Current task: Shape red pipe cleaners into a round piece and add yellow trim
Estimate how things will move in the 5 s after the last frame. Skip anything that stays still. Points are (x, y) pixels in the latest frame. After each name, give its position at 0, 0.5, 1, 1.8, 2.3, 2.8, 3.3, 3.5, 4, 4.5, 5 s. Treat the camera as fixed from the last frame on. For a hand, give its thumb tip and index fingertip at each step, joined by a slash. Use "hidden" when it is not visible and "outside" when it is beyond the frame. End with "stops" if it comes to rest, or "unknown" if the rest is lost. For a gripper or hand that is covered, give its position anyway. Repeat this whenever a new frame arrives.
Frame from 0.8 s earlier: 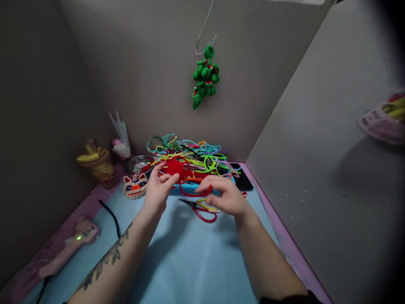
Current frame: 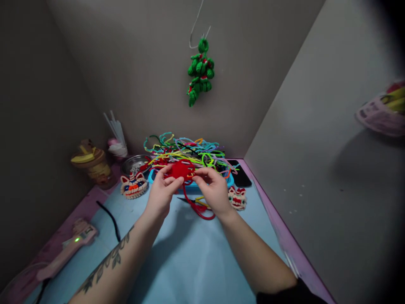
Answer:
right hand: (194, 177)/(194, 175) (195, 177)/(192, 175) (186, 192)/(182, 182) (193, 189)/(185, 194) (188, 181)/(191, 185) (190, 179)/(191, 183) (191, 179)/(191, 181) (191, 179)/(190, 180) (193, 178)/(193, 183) (194, 178)/(191, 175) (188, 182)/(188, 182)

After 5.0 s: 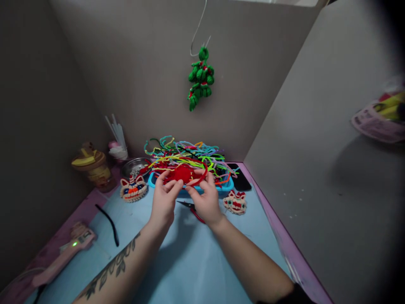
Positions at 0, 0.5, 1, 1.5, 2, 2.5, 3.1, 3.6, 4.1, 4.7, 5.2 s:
round red pipe cleaner piece: (184, 175) (185, 179) (183, 176) (188, 175) (193, 173) (182, 175) (183, 177) (181, 178) (189, 172) (185, 177) (182, 179)
left hand: (183, 181)/(171, 172) (190, 183)/(176, 172) (188, 184)/(170, 166) (188, 184)/(170, 166) (184, 182)/(166, 162) (182, 179)/(171, 169) (184, 181)/(171, 173) (183, 182)/(170, 174) (176, 175)/(162, 164) (184, 184)/(175, 170) (185, 182)/(173, 175)
right hand: (188, 185)/(188, 186) (195, 178)/(195, 183) (190, 181)/(191, 186) (194, 179)/(195, 184) (197, 176)/(193, 173) (194, 179)/(194, 178) (190, 186)/(188, 187) (188, 187)/(188, 189) (199, 178)/(199, 180) (194, 183)/(192, 185) (190, 187)/(189, 190)

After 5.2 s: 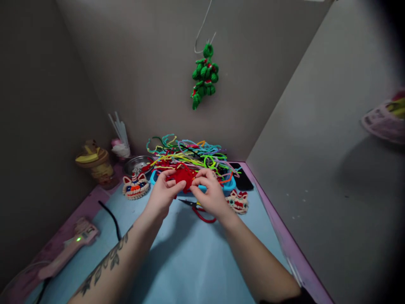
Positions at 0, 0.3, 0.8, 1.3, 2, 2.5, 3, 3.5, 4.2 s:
round red pipe cleaner piece: (185, 177) (184, 179) (195, 170) (188, 174) (187, 176) (186, 172) (190, 171) (189, 174) (191, 175)
left hand: (188, 181)/(176, 173) (187, 183)/(177, 171) (187, 182)/(178, 174) (187, 187)/(181, 181) (187, 190)/(186, 185) (186, 183)/(177, 179) (188, 184)/(178, 179) (187, 183)/(175, 179) (179, 179)/(180, 176)
right hand: (192, 185)/(191, 189) (198, 180)/(196, 177) (202, 173)/(205, 179) (196, 181)/(194, 180) (192, 187)/(190, 188) (204, 176)/(204, 173) (196, 180)/(197, 183) (193, 182)/(193, 181) (196, 181)/(194, 178)

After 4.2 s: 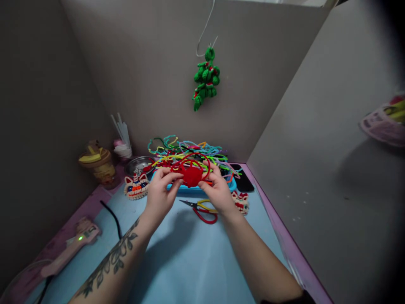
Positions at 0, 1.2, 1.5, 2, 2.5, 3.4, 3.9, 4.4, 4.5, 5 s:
left hand: (180, 179)/(182, 177) (186, 188)/(188, 189) (186, 187)/(186, 190) (186, 187)/(187, 190) (188, 188)/(189, 191) (188, 184)/(189, 185) (186, 180)/(184, 187) (188, 181)/(185, 188) (186, 179)/(186, 182) (194, 185)/(193, 186)
right hand: (197, 181)/(195, 179) (195, 185)/(194, 184) (196, 186)/(194, 185) (195, 186)/(194, 184) (196, 185)/(194, 186) (196, 177)/(198, 185) (193, 180)/(195, 187) (195, 182)/(195, 184) stops

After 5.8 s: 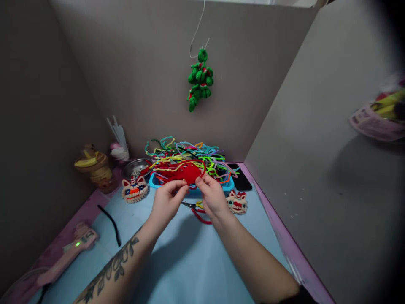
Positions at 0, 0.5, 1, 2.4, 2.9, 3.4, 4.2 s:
left hand: (189, 187)/(188, 187) (186, 187)/(188, 187) (187, 189)/(188, 187) (184, 183)/(182, 183) (174, 174)/(174, 173) (186, 182)/(180, 189) (182, 179)/(174, 176)
right hand: (196, 177)/(192, 180) (196, 184)/(192, 183) (193, 186)/(191, 184) (193, 179)/(192, 182) (197, 176)/(197, 182) (196, 176)/(195, 172) (197, 177)/(196, 179)

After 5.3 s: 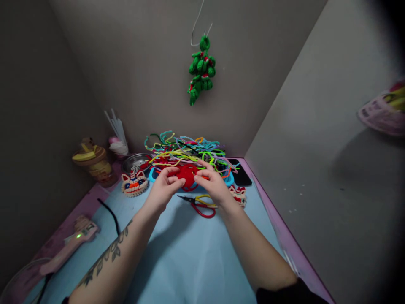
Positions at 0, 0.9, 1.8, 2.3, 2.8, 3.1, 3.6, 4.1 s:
round red pipe cleaner piece: (186, 177) (195, 169) (189, 170) (188, 171) (185, 171) (183, 173) (185, 176) (175, 170)
left hand: (187, 179)/(179, 171) (189, 184)/(190, 186) (186, 177)/(180, 186) (188, 177)/(180, 188) (190, 181)/(180, 165) (189, 181)/(178, 166) (191, 185)/(184, 169) (181, 176)/(173, 161)
right hand: (193, 177)/(195, 181) (202, 169)/(202, 174) (194, 173)/(192, 178) (196, 173)/(194, 176) (194, 175)/(195, 181) (193, 175)/(193, 180) (207, 173)/(198, 171) (217, 172)/(208, 166)

